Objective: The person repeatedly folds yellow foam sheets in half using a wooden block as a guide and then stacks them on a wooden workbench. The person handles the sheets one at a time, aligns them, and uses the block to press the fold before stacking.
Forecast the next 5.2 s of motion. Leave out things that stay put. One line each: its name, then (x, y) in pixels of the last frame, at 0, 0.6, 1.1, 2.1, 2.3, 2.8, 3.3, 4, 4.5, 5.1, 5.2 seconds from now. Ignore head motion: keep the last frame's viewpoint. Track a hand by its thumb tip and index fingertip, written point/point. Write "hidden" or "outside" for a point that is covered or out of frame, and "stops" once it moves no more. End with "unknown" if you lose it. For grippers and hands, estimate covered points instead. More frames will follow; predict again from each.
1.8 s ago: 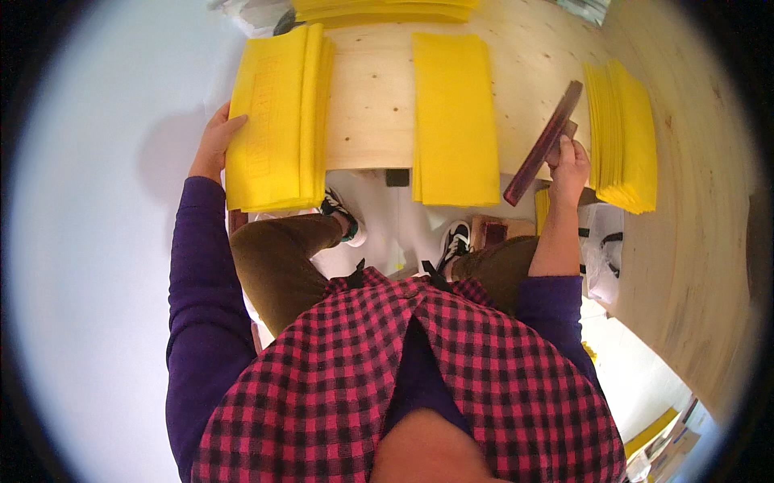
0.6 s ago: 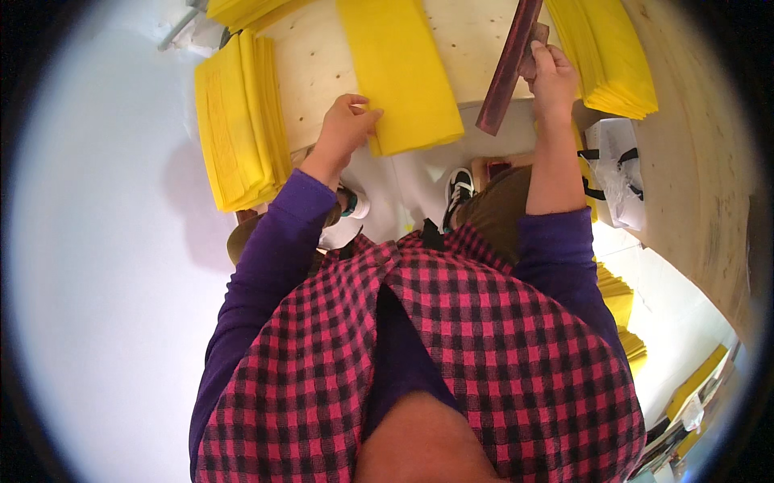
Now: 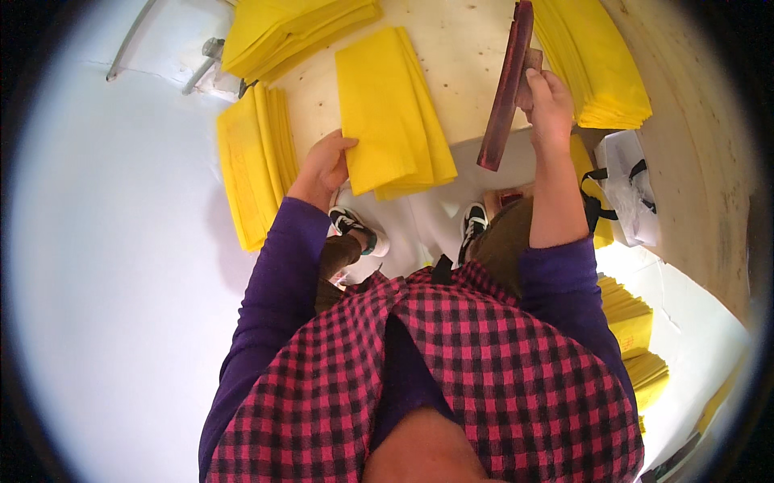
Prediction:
dark red wooden block with handle: (508, 85) (506, 86) (502, 89) (388, 109) (393, 116) (397, 116) (473, 99) (507, 126) (498, 127) stops
folded yellow sheet: (375, 111) (378, 128) (376, 120) (391, 120) (393, 120) (396, 118) (398, 119) (328, 120) (221, 177) (249, 173) (249, 173)
left hand: (357, 138)/(366, 128) (361, 166)/(370, 152) (368, 154)/(375, 140) (393, 188)/(402, 186) (395, 188)/(403, 186) (396, 186)/(405, 186) (388, 167)/(394, 165) (304, 116)/(306, 96) (206, 190)/(208, 172) (233, 170)/(228, 157) (280, 168)/(282, 153)
right hand: (530, 70)/(524, 81) (527, 70)/(523, 82) (521, 73)/(517, 85) (372, 94)/(392, 87) (377, 103)/(396, 95) (383, 103)/(402, 99) (481, 74)/(485, 88) (523, 108)/(523, 122) (513, 106)/(514, 120) stops

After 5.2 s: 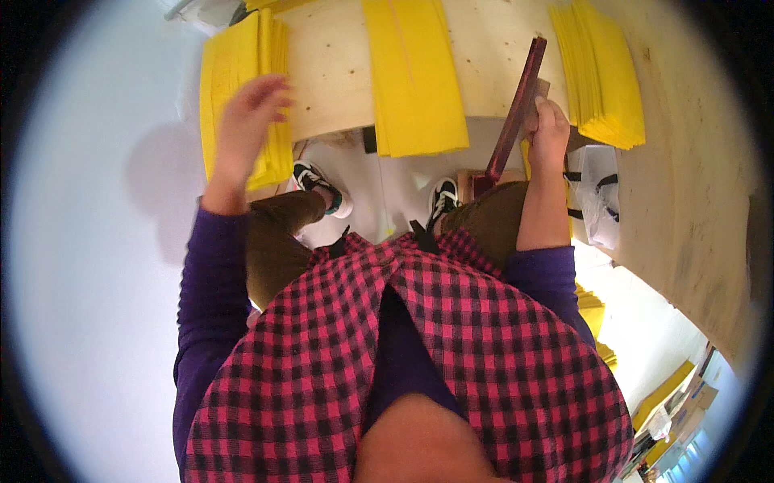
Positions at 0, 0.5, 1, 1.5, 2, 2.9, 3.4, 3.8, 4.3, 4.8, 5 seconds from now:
dark red wooden block with handle: (518, 110) (524, 111) (507, 105) (417, 57) (413, 67) (528, 104) (538, 105) (529, 101) (525, 102) (535, 103) (540, 103)
folded yellow sheet: (417, 72) (417, 77) (408, 73) (407, 72) (411, 74) (412, 73) (387, 65) (218, 97) (227, 112) (226, 105) (226, 105)
left hand: (281, 98)/(285, 83) (391, 123)/(381, 117) (384, 121)/(382, 121) (388, 127)/(389, 124) (393, 129)/(393, 123) (389, 79)/(393, 80) (366, 44)/(368, 31) (187, 96)/(192, 73) (199, 111)/(193, 101) (360, 118)/(359, 103) (381, 99)/(366, 88)
right hand: (539, 98)/(536, 111) (545, 99)/(543, 111) (527, 87)/(526, 102) (409, 39)/(428, 42) (402, 52)/(420, 53) (547, 91)/(542, 100) (558, 98)/(550, 103) (551, 92)/(542, 98) (547, 93)/(538, 97) (561, 93)/(552, 96) (562, 96)/(554, 101)

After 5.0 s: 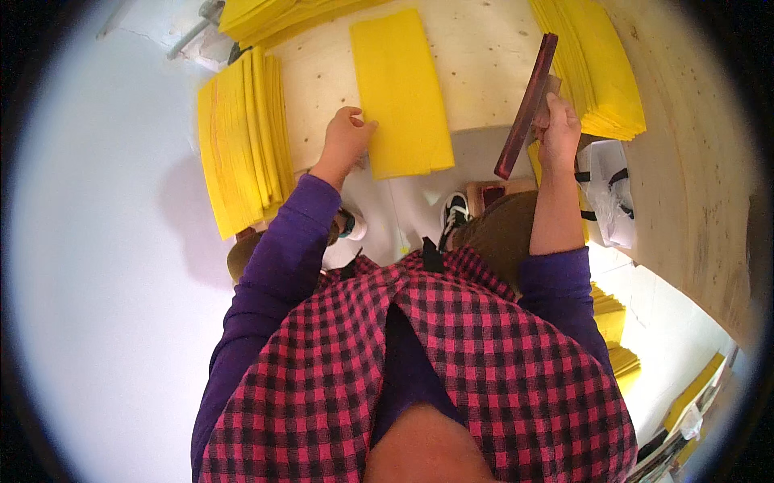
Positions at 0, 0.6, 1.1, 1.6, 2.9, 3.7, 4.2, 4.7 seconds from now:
dark red wooden block with handle: (528, 106) (525, 104) (528, 104) (533, 106) (523, 65) (487, 78) stops
folded yellow sheet: (402, 93) (401, 91) (407, 94) (423, 91) (483, 77) stops
left hand: (374, 124)/(360, 113) (378, 101)/(371, 96) (384, 97)/(388, 84) (402, 99)/(402, 77) (466, 137)/(461, 105) (379, 157)/(381, 145) (380, 161)/(378, 161) (368, 162)/(362, 157)
right hand: (550, 95)/(543, 101) (547, 93)/(548, 108) (550, 93)/(547, 106) (558, 97)/(551, 105) (525, 46)/(540, 57) (479, 58)/(493, 60) stops

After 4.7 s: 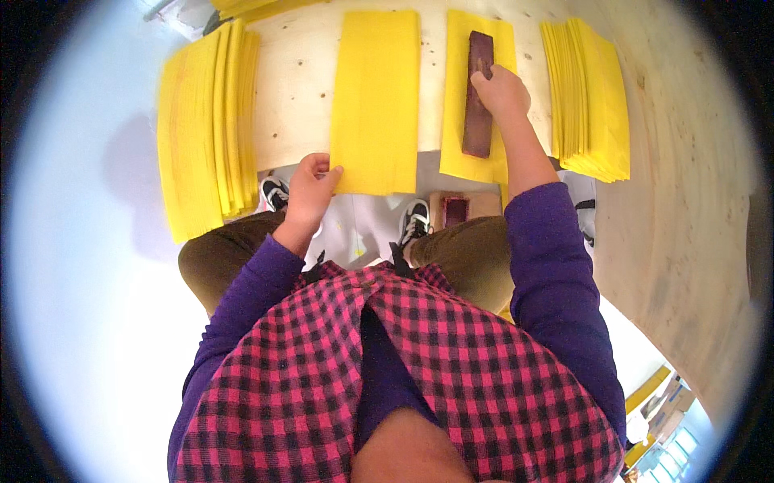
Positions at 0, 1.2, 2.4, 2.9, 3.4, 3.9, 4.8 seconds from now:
folded yellow sheet: (376, 103) (314, 105) (256, 77) (267, 91) stops
folded yellow sheet: hidden (393, 106) (393, 106) (393, 106) (393, 106) (374, 109) (388, 103)
left hand: (340, 167)/(333, 160) (285, 105)/(290, 87) (230, 77)/(227, 54) (237, 86)/(230, 65) (289, 124)/(283, 107) (331, 176)/(325, 173) (350, 195)/(355, 183)

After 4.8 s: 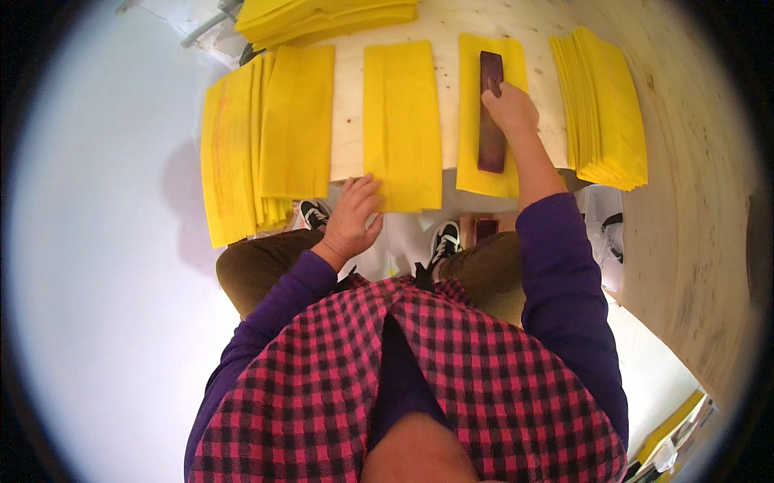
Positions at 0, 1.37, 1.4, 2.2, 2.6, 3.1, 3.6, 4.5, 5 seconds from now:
dark red wooden block with handle: (492, 112) (492, 112) (493, 112) (506, 104) (519, 91) (423, 101) (397, 118) (403, 121) (461, 111)
left hand: (376, 212)/(379, 201) (369, 190)/(374, 166) (371, 190)/(376, 166) (372, 191)/(378, 165) (365, 203)/(364, 191) (382, 196)/(392, 204) (389, 198)/(397, 206) (390, 200)/(398, 204) (347, 191)/(342, 196)
right hand: (490, 93)/(501, 96) (490, 93)/(501, 94) (491, 94)/(503, 95) (519, 86)/(519, 97) (533, 69)/(531, 83) (416, 79)/(436, 84) (386, 102)/(406, 98) (393, 104)/(412, 105) (474, 84)/(473, 97)

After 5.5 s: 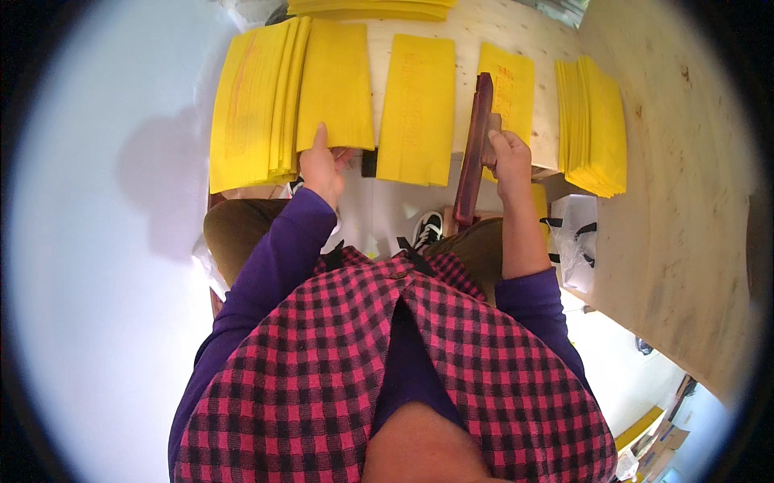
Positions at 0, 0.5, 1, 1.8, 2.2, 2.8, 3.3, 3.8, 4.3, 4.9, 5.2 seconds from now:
dark red wooden block with handle: (475, 149) (482, 156) (503, 158) (508, 152) (517, 151) (528, 161) (512, 159) (461, 110) (433, 100) (428, 104) (428, 104)
folded yellow sheet: (335, 86) (332, 39) outside (421, 112) (443, 92) (407, 51) (409, 102) (415, 109) (419, 110) stops
left hand: (323, 127)/(329, 126) (329, 44)/(327, 31) outside (401, 158)/(407, 152) (437, 103)/(447, 100) (393, 72)/(399, 54) (393, 152)/(401, 147) (407, 170)/(420, 175) (415, 175)/(430, 186) (418, 179)/(429, 190) (417, 193)/(429, 199)
right hand: (492, 131)/(495, 147) (500, 141)/(501, 157) (522, 144)/(520, 159) (526, 141)/(526, 154) (535, 140)/(532, 154) (546, 153)/(544, 168) (529, 146)/(530, 162) (467, 93)/(478, 103) (432, 81)/(447, 85) (422, 87)/(437, 92) (424, 87)/(440, 93)

